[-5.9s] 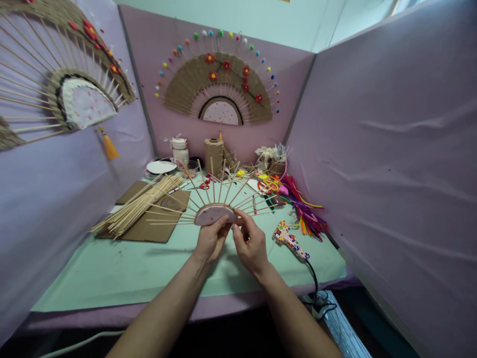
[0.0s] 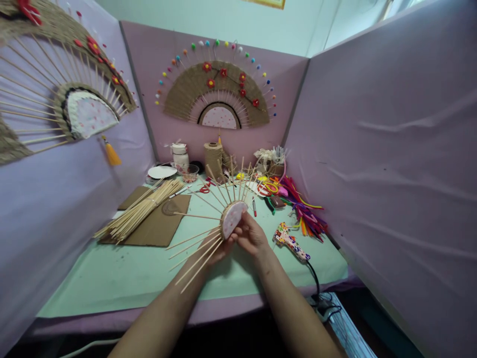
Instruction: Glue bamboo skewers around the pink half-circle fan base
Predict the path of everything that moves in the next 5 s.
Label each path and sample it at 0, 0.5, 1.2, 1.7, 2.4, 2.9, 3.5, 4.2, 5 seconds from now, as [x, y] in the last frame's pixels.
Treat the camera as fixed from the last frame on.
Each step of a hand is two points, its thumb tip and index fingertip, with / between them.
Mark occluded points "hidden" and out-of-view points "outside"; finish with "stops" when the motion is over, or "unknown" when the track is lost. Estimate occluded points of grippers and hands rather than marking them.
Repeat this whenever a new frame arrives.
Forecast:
pink half-circle fan base with skewers: [233, 219] [243, 208] [238, 211] [233, 215] [236, 212] [239, 211] [239, 211] [240, 212] [234, 217]
left hand: [229, 225]/[235, 220] [233, 219]/[228, 207] [223, 212]/[216, 199] [218, 215]/[215, 203] [221, 216]/[220, 198] [221, 215]/[223, 201] [220, 217]/[223, 203] [224, 216]/[219, 215] [220, 214]/[217, 214]
right hand: [240, 209]/[237, 214] [249, 209]/[253, 207] [244, 213]/[247, 208] [238, 218]/[243, 212] [242, 215]/[245, 209] [245, 214]/[249, 207] [246, 215]/[249, 207] [246, 214]/[249, 210] [240, 220]/[243, 210]

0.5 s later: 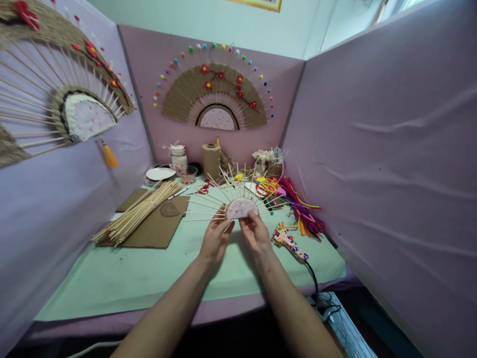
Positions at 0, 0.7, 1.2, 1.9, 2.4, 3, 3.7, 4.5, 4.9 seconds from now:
pink half-circle fan base with skewers: [241, 209] [237, 211] [231, 215] [235, 213] [238, 212] [237, 212] [238, 213] [232, 217] [232, 214]
left hand: [232, 220]/[227, 207] [221, 213]/[214, 200] [217, 216]/[213, 204] [219, 217]/[219, 199] [220, 215]/[221, 202] [219, 218]/[222, 204] [223, 217]/[218, 215] [219, 215]/[216, 215] [217, 213]/[216, 206]
right hand: [247, 210]/[252, 207] [242, 213]/[246, 209] [237, 219]/[242, 212] [241, 215]/[244, 209] [244, 214]/[247, 207] [244, 216]/[247, 207] [244, 214]/[247, 211] [238, 220]/[242, 211] [239, 218]/[243, 210]

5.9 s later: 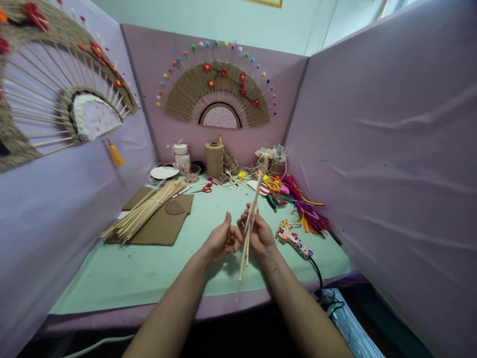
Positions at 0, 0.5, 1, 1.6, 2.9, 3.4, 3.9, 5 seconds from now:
pink half-circle fan base with skewers: [250, 221] [227, 210] [230, 213] [235, 216] [222, 208] [214, 202] [216, 204] [220, 219]
left hand: [231, 212]/[242, 237] [231, 214]/[238, 213] [233, 218]/[236, 216] [236, 222]/[240, 219] [223, 215]/[228, 208] [216, 201]/[216, 205] [217, 202]/[215, 201] [221, 216]/[221, 218]
right hand: [252, 209]/[252, 208] [244, 213]/[243, 211] [242, 217]/[244, 215] [242, 217]/[246, 218] [240, 214]/[240, 221] [256, 185]/[259, 191] [256, 169]/[257, 168] [242, 154]/[243, 154]

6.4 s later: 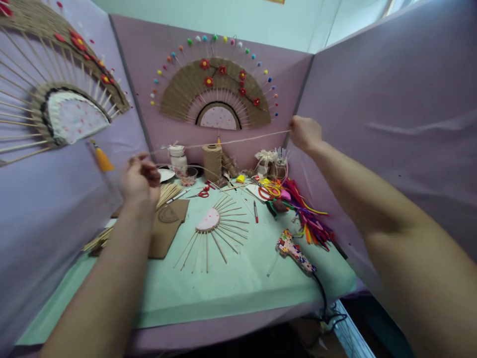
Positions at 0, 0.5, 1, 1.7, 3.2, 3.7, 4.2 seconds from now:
length of jute twine: [220, 141] [214, 151] [208, 162] [192, 221] [217, 133] [226, 161] [217, 199]
right hand: [281, 127]/[279, 139] [234, 96]/[229, 94] [221, 154]/[219, 157] [270, 147]/[271, 144] [274, 117]/[273, 122] [257, 150]/[255, 155] [216, 200]/[211, 185]

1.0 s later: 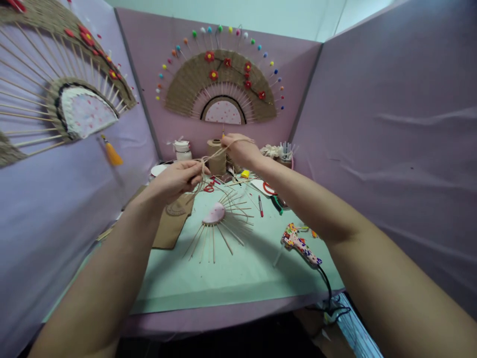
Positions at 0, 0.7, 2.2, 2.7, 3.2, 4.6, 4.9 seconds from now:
pink half-circle fan base with skewers: [215, 215] [215, 215] [215, 215] [215, 215] [215, 215] [191, 188] [200, 197]
length of jute twine: [214, 155] [198, 213] [222, 126] [232, 154] [223, 192] [238, 190] [238, 196]
left hand: [206, 164]/[208, 172] [145, 148]/[151, 148] [187, 151]/[179, 135] [206, 167]/[203, 174] [225, 185]/[223, 191] [192, 190]/[197, 183] [202, 199]/[207, 194]
right hand: [226, 148]/[224, 151] [276, 140]/[276, 137] [281, 109]/[279, 114] [262, 144]/[260, 148] [222, 192]/[216, 178] [248, 173]/[247, 174] [261, 189]/[261, 187]

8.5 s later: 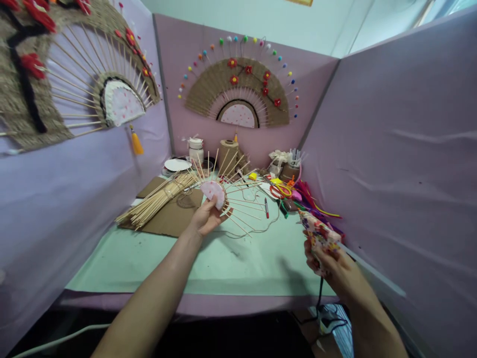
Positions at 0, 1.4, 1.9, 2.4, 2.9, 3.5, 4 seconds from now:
pink half-circle fan base with skewers: [213, 194] [227, 205] [227, 205] [226, 205] [228, 205] [229, 207] [231, 207]
colorful patterned hot glue gun: [320, 234] [262, 227] [262, 227] [262, 227] [263, 228] stops
left hand: [218, 195]/[219, 194] [239, 211]/[237, 205] [239, 212]/[238, 205] [239, 211]/[237, 205] [241, 213]/[238, 205] [243, 215]/[241, 207] [244, 217]/[242, 207]
right hand: [312, 244]/[305, 240] [255, 236]/[248, 247] [256, 236]/[249, 249] [256, 236]/[249, 249] [257, 235]/[251, 249] stops

